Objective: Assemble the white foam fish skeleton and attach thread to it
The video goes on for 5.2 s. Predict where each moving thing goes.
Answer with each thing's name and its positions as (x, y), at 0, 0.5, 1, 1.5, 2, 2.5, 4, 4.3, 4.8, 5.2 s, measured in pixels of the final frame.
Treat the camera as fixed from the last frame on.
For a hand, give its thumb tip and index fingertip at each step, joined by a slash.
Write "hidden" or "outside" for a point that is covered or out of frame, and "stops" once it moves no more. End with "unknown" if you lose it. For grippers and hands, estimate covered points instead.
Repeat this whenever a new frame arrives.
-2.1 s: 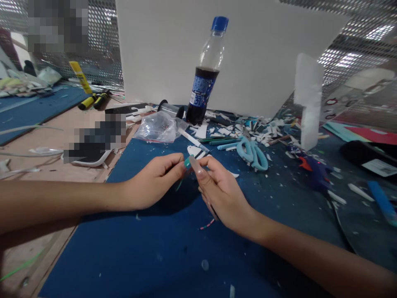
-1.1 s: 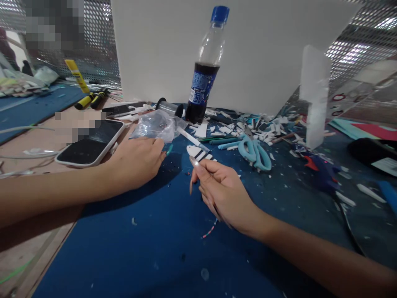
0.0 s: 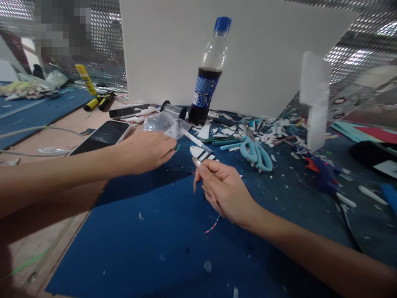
left hand: (172, 149)/(164, 151) (178, 164)/(175, 158) (179, 163)/(175, 163) (180, 157)/(175, 158) (189, 145)/(179, 156) (179, 158)/(172, 174) (174, 153)/(167, 157) (168, 155)/(169, 160) (187, 149)/(180, 159) (193, 166)/(185, 179)
right hand: (197, 161)/(198, 183) (197, 163)/(197, 184) (196, 163)/(198, 185) (197, 161)/(199, 183) (209, 156)/(207, 180) (211, 157)/(208, 179) (204, 159)/(204, 183) (205, 158)/(204, 182) (210, 160)/(207, 182) (209, 172)/(204, 194)

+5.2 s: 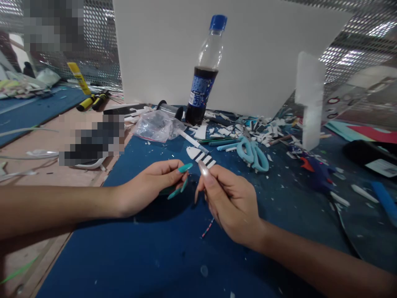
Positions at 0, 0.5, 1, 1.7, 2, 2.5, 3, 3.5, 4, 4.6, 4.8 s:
left hand: (189, 168)/(181, 182) (187, 168)/(182, 183) (188, 169)/(181, 183) (187, 170)/(181, 183) (188, 169)/(181, 183) (188, 167)/(183, 186) (191, 170)/(183, 187) (191, 173)/(181, 190) (190, 172)/(184, 192) (187, 169)/(181, 190) (184, 171)/(179, 190)
right hand: (205, 175)/(200, 197) (198, 176)/(197, 198) (197, 178)/(197, 198) (197, 179)/(196, 199) (196, 177)/(198, 198) (190, 180)/(194, 200) (187, 181)/(194, 199) (193, 179)/(197, 198) (197, 179)/(196, 194) (195, 180)/(197, 197) (193, 178)/(195, 197)

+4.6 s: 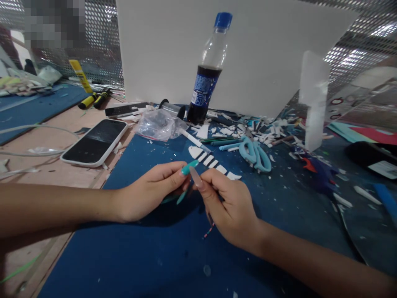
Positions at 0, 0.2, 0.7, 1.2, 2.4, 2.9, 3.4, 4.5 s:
thin beaded thread: (211, 228) (211, 228) hidden hidden hidden hidden hidden (212, 216)
left hand: (191, 168)/(184, 190) (188, 171)/(183, 189) (170, 150)/(163, 166) (163, 148)/(163, 163) (173, 145)/(170, 149) (170, 153)/(172, 157) (183, 152)/(175, 163) (187, 162)/(179, 174)
right hand: (198, 179)/(200, 197) (197, 178)/(199, 197) (206, 168)/(197, 193) (207, 161)/(202, 186) (199, 161)/(201, 181) (198, 162)/(200, 182) (198, 165)/(203, 188) (194, 169)/(199, 190)

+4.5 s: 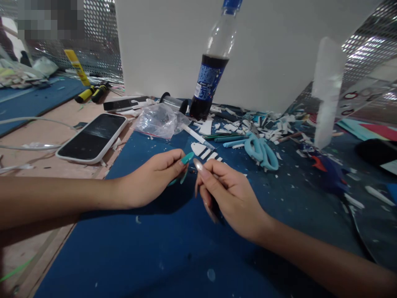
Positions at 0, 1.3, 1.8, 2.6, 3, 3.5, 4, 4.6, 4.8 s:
left hand: (190, 159)/(182, 172) (193, 159)/(182, 173) (193, 154)/(181, 171) (195, 161)/(183, 175) (194, 161)/(179, 176) (198, 166)/(182, 183) (202, 180)/(197, 191) (193, 162)/(178, 180) (190, 166)/(178, 182)
right hand: (198, 167)/(203, 190) (195, 167)/(204, 192) (194, 170)/(201, 192) (194, 168)/(200, 190) (195, 168)/(201, 190) (193, 171)/(197, 189) (193, 170)/(204, 194) (196, 164)/(203, 194) (208, 157)/(201, 188)

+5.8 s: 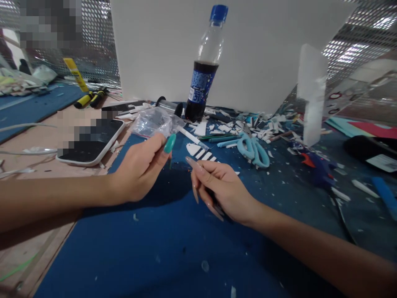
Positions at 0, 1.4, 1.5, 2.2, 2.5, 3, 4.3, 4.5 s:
left hand: (169, 147)/(164, 161) (156, 165)/(160, 167) (162, 165)/(161, 168) (168, 147)/(163, 158) (157, 133)/(156, 148) (168, 144)/(163, 161) (183, 159)/(176, 176) (184, 159)/(177, 176)

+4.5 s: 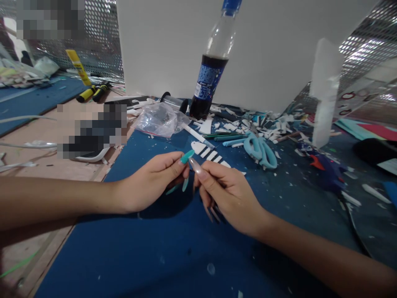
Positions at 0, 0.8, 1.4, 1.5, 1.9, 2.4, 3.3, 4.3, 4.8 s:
thin beaded thread: hidden hidden hidden hidden hidden hidden (221, 206) (230, 207) (236, 212)
left hand: (190, 158)/(183, 175) (190, 157)/(182, 176) (192, 158)/(183, 176) (192, 158)/(185, 177) (193, 162)/(182, 177) (179, 155)/(173, 173) (182, 161)/(171, 177) (200, 169)/(194, 171) (199, 168)/(196, 174)
right hand: (196, 170)/(200, 190) (196, 169)/(200, 190) (196, 170)/(201, 189) (195, 170)/(200, 190) (191, 173)/(203, 198) (197, 167)/(199, 192) (218, 155)/(195, 177) (219, 150)/(218, 171) (222, 152)/(220, 174)

